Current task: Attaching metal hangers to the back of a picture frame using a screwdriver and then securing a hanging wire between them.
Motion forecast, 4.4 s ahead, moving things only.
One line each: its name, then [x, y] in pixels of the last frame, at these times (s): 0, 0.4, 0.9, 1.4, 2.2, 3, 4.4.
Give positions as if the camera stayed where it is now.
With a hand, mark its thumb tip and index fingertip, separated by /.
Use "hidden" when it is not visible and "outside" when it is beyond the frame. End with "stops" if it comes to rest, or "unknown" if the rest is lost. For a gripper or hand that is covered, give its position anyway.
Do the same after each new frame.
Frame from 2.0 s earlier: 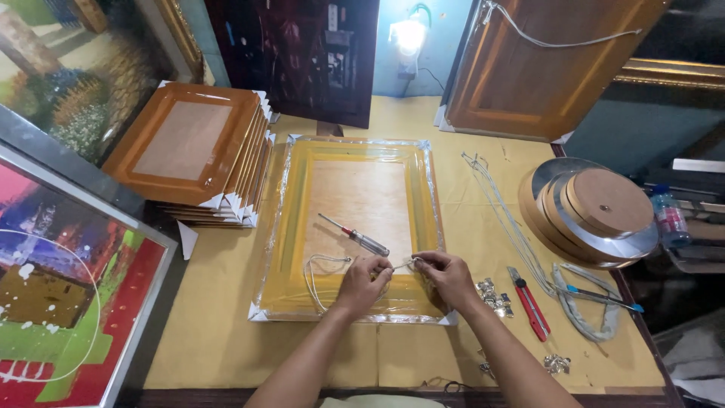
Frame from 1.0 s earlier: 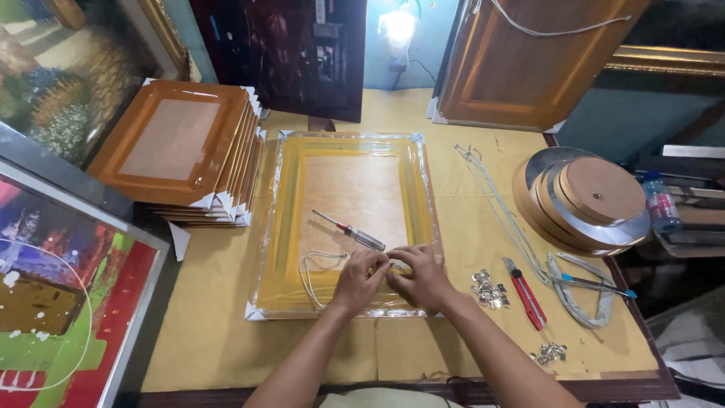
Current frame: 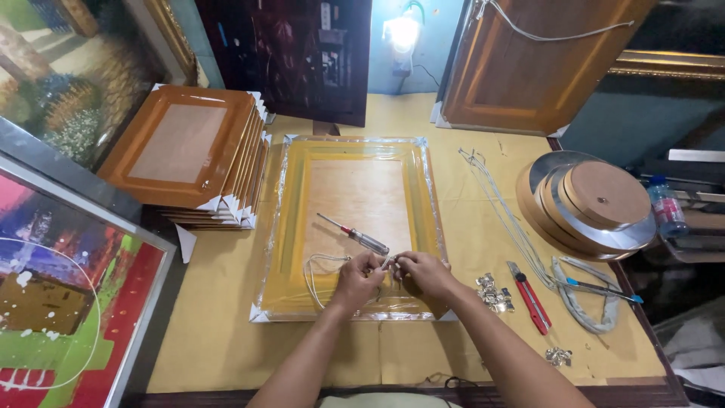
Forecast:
white hanging cord: [331, 270] [330, 270] [329, 269] [329, 268] [329, 269] [329, 268] [373, 286]
left hand: [383, 273]/[382, 273] [393, 273]/[385, 271] [389, 269]/[386, 276] [385, 270]/[380, 278] [389, 266]/[391, 272] [390, 261]/[385, 272] [370, 258]/[369, 256]
right hand: [398, 259]/[390, 262] [392, 257]/[387, 254] [393, 261]/[399, 264] [409, 245]/[415, 248] [392, 256]/[393, 258] [391, 254]/[391, 255] [390, 257]/[380, 251]

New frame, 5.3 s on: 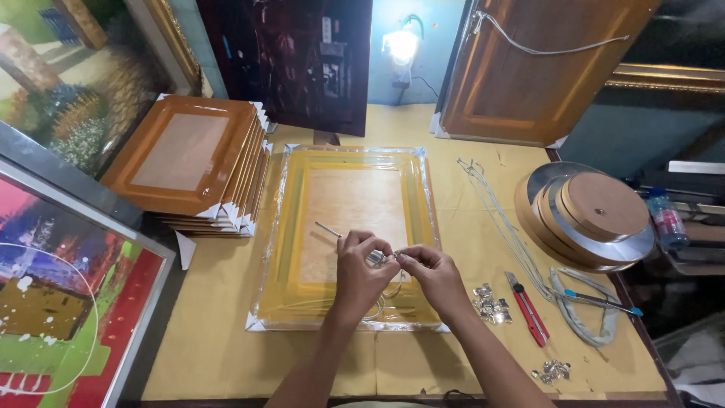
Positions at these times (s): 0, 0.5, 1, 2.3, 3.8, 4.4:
white hanging cord: [385, 290] [386, 232] [367, 250] [316, 259] stops
small metal hanger ring: hidden [467, 227] [448, 241] [405, 258] [401, 275] [405, 274]
left hand: [392, 262]/[389, 259] [309, 244]/[308, 248] [277, 231]/[276, 238] [375, 266]/[367, 243] [401, 280]/[402, 279] [402, 281]/[405, 283]
right hand: [396, 258]/[393, 253] [472, 232]/[468, 229] [452, 244]/[451, 242] [408, 253]/[405, 252] [403, 273]/[399, 281] [407, 273]/[405, 280]

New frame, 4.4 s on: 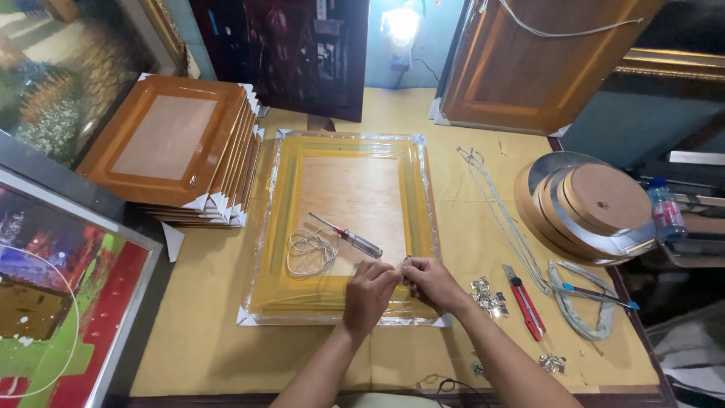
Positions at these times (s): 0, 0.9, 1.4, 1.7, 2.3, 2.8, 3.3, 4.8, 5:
right hand: [404, 269]/[402, 276] [401, 275]/[397, 269] [397, 276]/[394, 270] [400, 276]/[397, 268] [403, 278]/[401, 268] [408, 282]/[400, 266] stops

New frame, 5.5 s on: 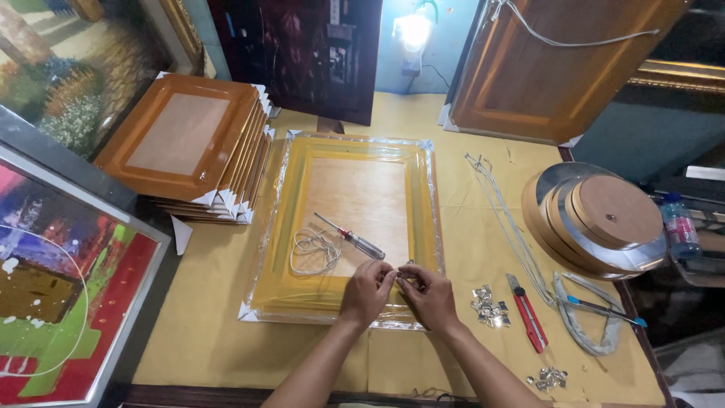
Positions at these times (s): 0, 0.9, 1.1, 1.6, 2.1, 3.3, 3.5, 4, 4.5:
left hand: [396, 274]/[393, 277] [396, 274]/[392, 277] [395, 274]/[391, 277] [393, 275]/[392, 276] [390, 273]/[389, 274] [397, 277]/[394, 278] [398, 279]/[393, 279] [404, 288]/[398, 271] [396, 280]/[395, 279]

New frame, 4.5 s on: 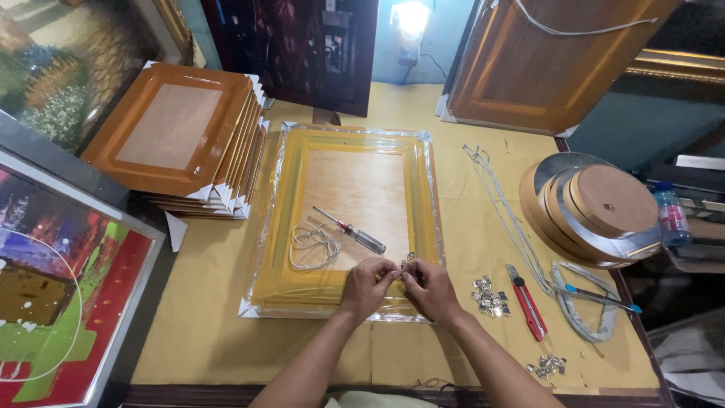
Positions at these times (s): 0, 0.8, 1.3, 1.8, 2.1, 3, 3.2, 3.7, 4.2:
small metal hanger ring: [401, 270] [400, 265] [399, 258] [516, 305] [562, 365] hidden hidden hidden hidden
small metal hanger ring: hidden hidden hidden hidden hidden [523, 310] [461, 290] [404, 262] [400, 267]
left hand: [398, 273]/[397, 272] [396, 270]/[397, 267] [390, 264]/[397, 254] [399, 271]/[407, 266] [405, 276]/[413, 271] [396, 266]/[394, 265] [373, 258]/[371, 258] [388, 270]/[388, 267] [386, 271]/[387, 269]
right hand: [403, 274]/[403, 274] [401, 267]/[401, 269] [404, 258]/[404, 262] [516, 307]/[518, 305] [564, 367]/[563, 366] [523, 314]/[522, 309] [463, 294]/[461, 290] [406, 266]/[403, 261] [399, 271]/[401, 267]

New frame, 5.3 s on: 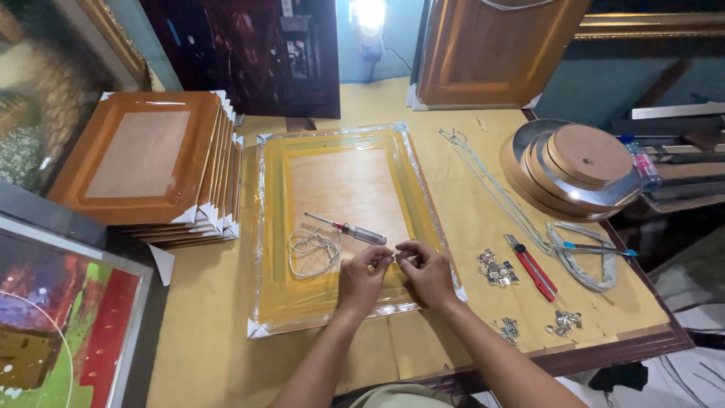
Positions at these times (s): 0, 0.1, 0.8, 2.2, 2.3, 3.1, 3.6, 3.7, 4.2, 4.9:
small metal hanger ring: [394, 256] [396, 255] [395, 255] [395, 259] [395, 258] [509, 282] [574, 317] hidden hidden hidden
small metal hanger ring: hidden hidden hidden hidden hidden hidden hidden [573, 314] [528, 279] [412, 244]
right hand: [401, 260]/[398, 248] [401, 260]/[397, 249] [398, 263]/[397, 247] [399, 261]/[414, 259] [399, 261]/[416, 260] [503, 289]/[510, 276] [570, 321]/[578, 312] [572, 320]/[577, 312] [528, 281]/[529, 280] [414, 247]/[415, 244]

